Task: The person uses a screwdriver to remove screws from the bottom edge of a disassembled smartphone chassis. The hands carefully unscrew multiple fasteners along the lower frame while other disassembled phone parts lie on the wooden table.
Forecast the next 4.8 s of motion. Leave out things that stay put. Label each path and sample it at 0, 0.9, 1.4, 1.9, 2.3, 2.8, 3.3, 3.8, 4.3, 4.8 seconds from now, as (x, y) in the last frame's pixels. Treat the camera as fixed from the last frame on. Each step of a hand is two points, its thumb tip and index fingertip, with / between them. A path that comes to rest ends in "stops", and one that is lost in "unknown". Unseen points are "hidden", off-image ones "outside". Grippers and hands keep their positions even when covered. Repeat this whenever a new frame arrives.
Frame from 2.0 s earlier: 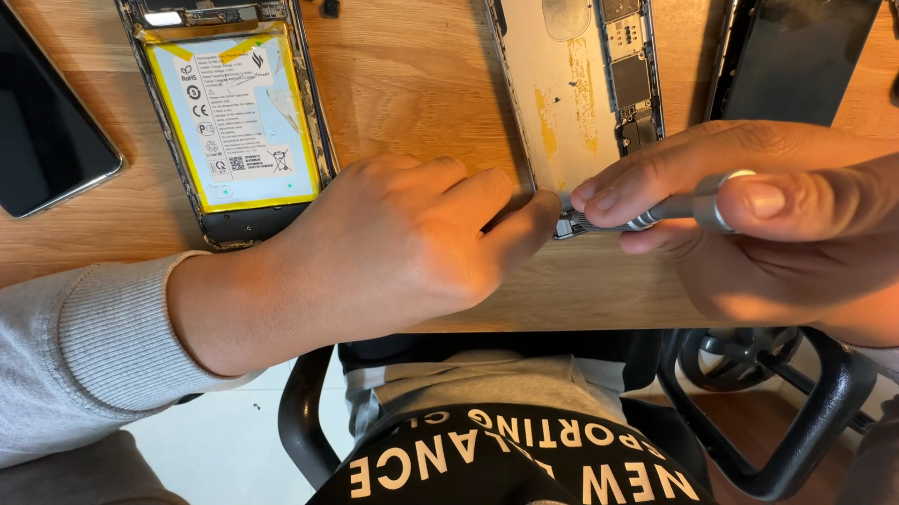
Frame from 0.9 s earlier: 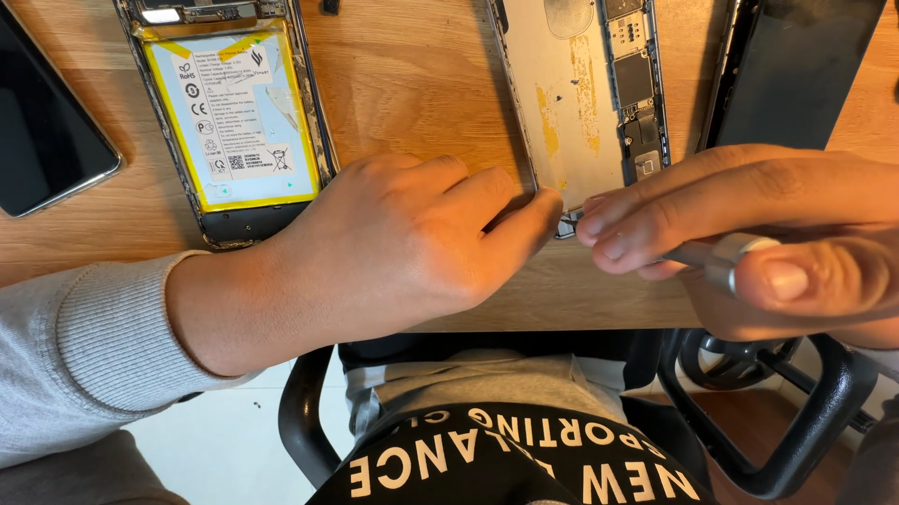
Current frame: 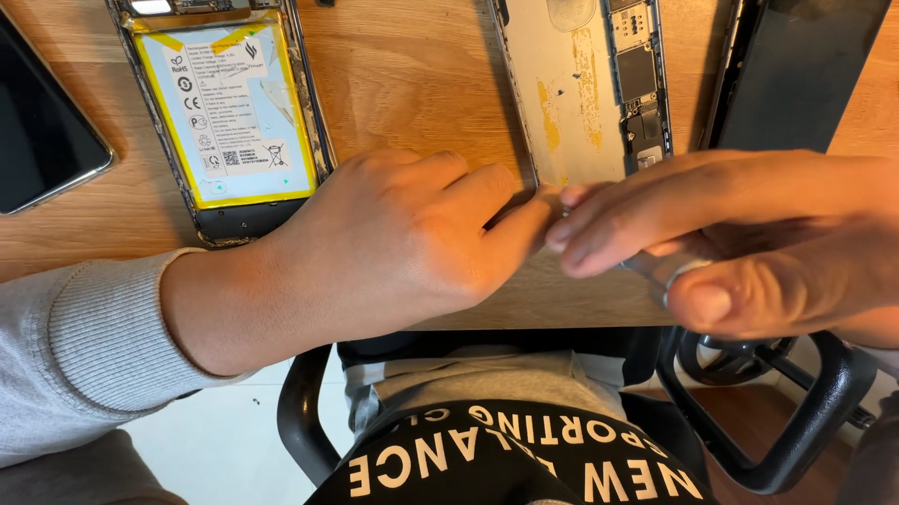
silver precision screwdriver: (632, 258) (630, 249) (673, 176) (647, 108) (638, 100) (636, 93) (635, 89) (631, 85) (632, 85) (646, 135)
left hand: (523, 189)/(506, 209) (511, 192)/(513, 208) (481, 182)/(537, 191) (504, 184)/(506, 218) (509, 183)/(499, 226) (500, 188)/(505, 221) (467, 194)/(517, 211) (454, 206)/(516, 203) (460, 208)/(519, 206) (459, 195)/(512, 199)
right hand: (688, 313)/(586, 260) (689, 283)/(614, 228) (663, 197)/(752, 102) (631, 138)/(647, 61) (618, 130)/(611, 80) (613, 118)/(594, 91) (616, 113)/(595, 89) (605, 112)/(589, 91) (606, 108)/(593, 97) (637, 164)/(684, 34)

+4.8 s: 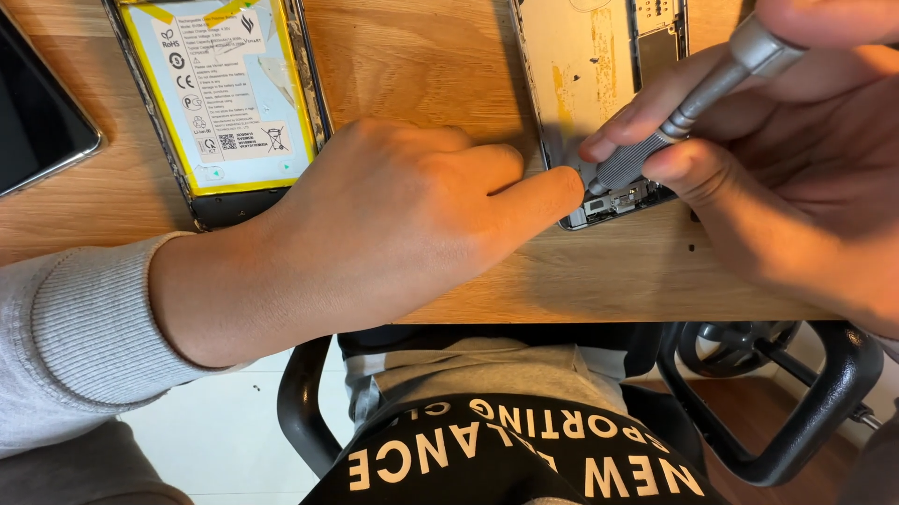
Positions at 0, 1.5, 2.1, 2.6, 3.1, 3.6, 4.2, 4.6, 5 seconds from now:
silver precision screwdriver: (678, 125) (661, 229) (652, 253) (676, 221) (654, 243) (644, 241) (654, 234) (648, 238) (656, 228)
left hand: (472, 186)/(528, 191) (510, 196)/(551, 190) (497, 201)/(533, 199) (539, 249)/(566, 246) (516, 280)/(578, 231) (515, 284)/(575, 228) (522, 290)/(572, 225) (513, 287)/(567, 221) (520, 286)/(570, 221)
right hand: (666, 156)/(729, 13) (743, 244)/(628, 200) (728, 304)/(623, 231) (689, 298)/(708, 201) (760, 258)/(649, 205) (701, 294)/(622, 209) (746, 257)/(616, 213) (727, 275)/(605, 221) (738, 245)/(631, 187)

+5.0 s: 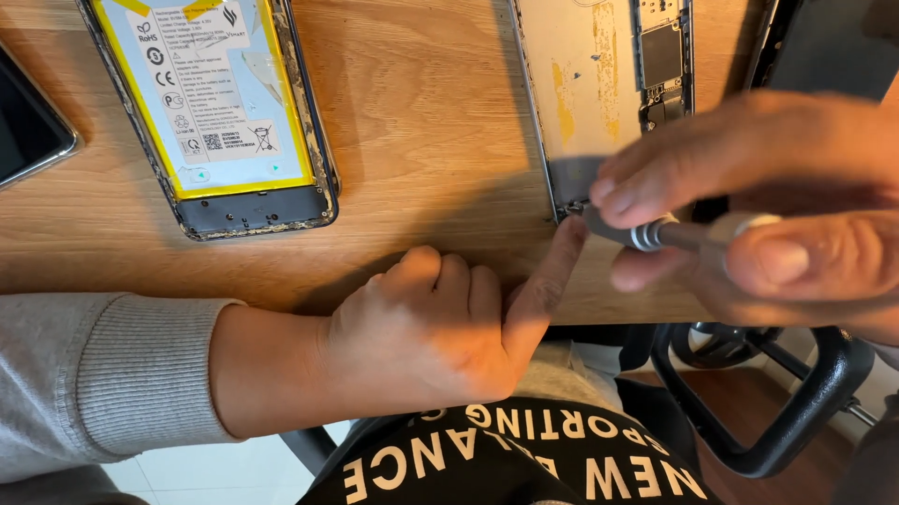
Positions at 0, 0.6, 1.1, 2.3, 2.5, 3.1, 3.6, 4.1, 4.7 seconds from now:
silver precision screwdriver: (660, 234) (676, 226) (671, 227) (695, 211) (686, 239) (680, 242) (681, 259) (680, 244) (685, 226)
left hand: (518, 292)/(569, 225) (509, 289)/(567, 226) (506, 290)/(565, 225) (535, 262)/(576, 222) (562, 262)/(573, 226) (558, 278)/(571, 232) (549, 279)/(570, 229) stops
right hand: (747, 255)/(633, 191) (784, 240)/(642, 214) (766, 251)/(635, 219) (779, 254)/(689, 197) (771, 273)/(662, 207) (673, 295)/(630, 222) (744, 306)/(664, 255) (792, 297)/(649, 223) (775, 252)/(669, 202)

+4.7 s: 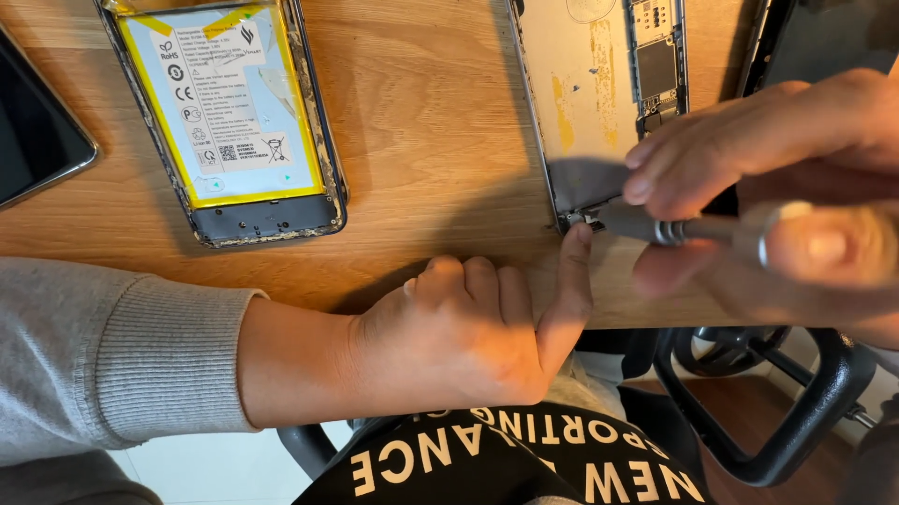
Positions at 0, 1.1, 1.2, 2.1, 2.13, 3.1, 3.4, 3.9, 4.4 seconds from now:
silver precision screwdriver: (680, 230) (672, 239) (675, 238) (677, 252) (674, 252) (688, 226) (684, 236) (674, 262) (684, 249)
right hand: (765, 254)/(664, 208) (767, 267)/(650, 191) (768, 269)/(642, 223) (764, 283)/(623, 229) (764, 283)/(614, 228) (776, 233)/(650, 216) (776, 254)/(647, 218) (767, 307)/(626, 243) (784, 279)/(668, 227)

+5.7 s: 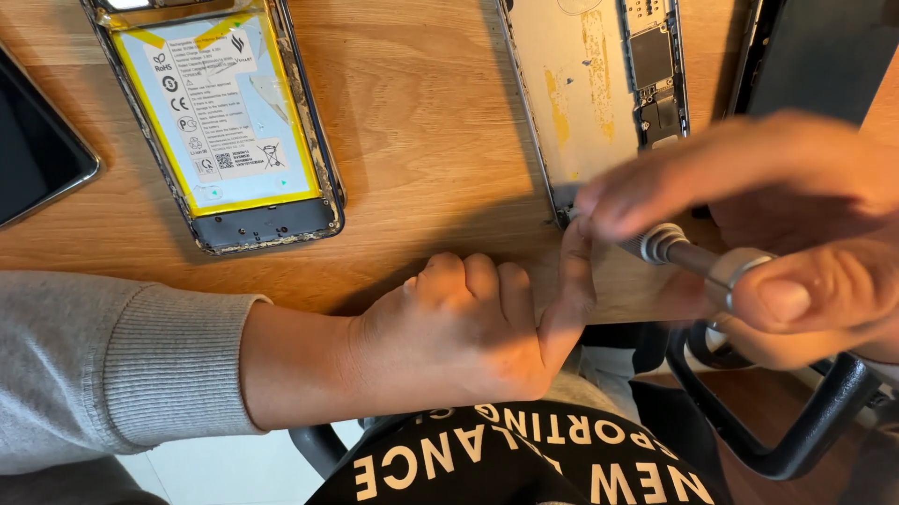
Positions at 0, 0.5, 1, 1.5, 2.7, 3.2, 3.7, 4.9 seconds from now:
silver precision screwdriver: (666, 247) (678, 255) (686, 243) (682, 246) (764, 111) (736, 86) (681, 103) (684, 161)
left hand: (551, 280)/(573, 234) (551, 279)/(578, 224) (558, 276)/(575, 226) (547, 276)/(572, 223) (567, 222)/(571, 202) (521, 124)/(525, 157) (544, 122)/(542, 116) (536, 138)/(543, 126)
right hand: (752, 294)/(634, 232) (766, 298)/(648, 227) (789, 266)/(644, 221) (780, 282)/(639, 225) (762, 128)/(710, 102) (732, 107)/(691, 73) (668, 130)/(635, 98) (680, 166)/(761, 73)

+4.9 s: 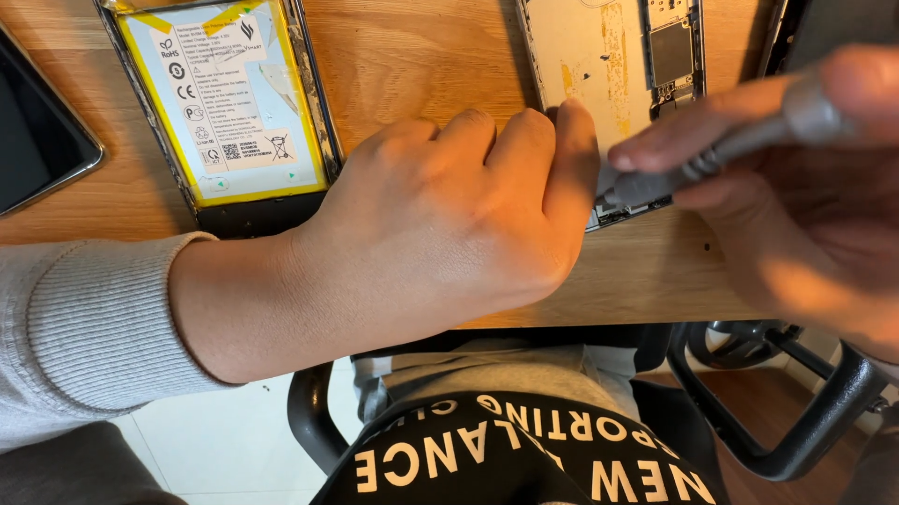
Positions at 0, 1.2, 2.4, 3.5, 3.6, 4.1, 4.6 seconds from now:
silver precision screwdriver: (705, 161) (659, 289) (678, 273) (686, 266) (690, 266) (675, 254) (680, 239)
left hand: (551, 134)/(558, 122) (483, 206)/(487, 240) (452, 207)/(476, 240) (458, 209)/(480, 234) (458, 207)/(481, 236) (464, 209)/(480, 231) (497, 215)/(519, 203)
right hand: (698, 165)/(797, 70) (749, 380)/(634, 276) (788, 306)/(645, 241) (774, 295)/(645, 247) (778, 297)/(647, 246) (771, 310)/(669, 218) (683, 273)/(734, 204)

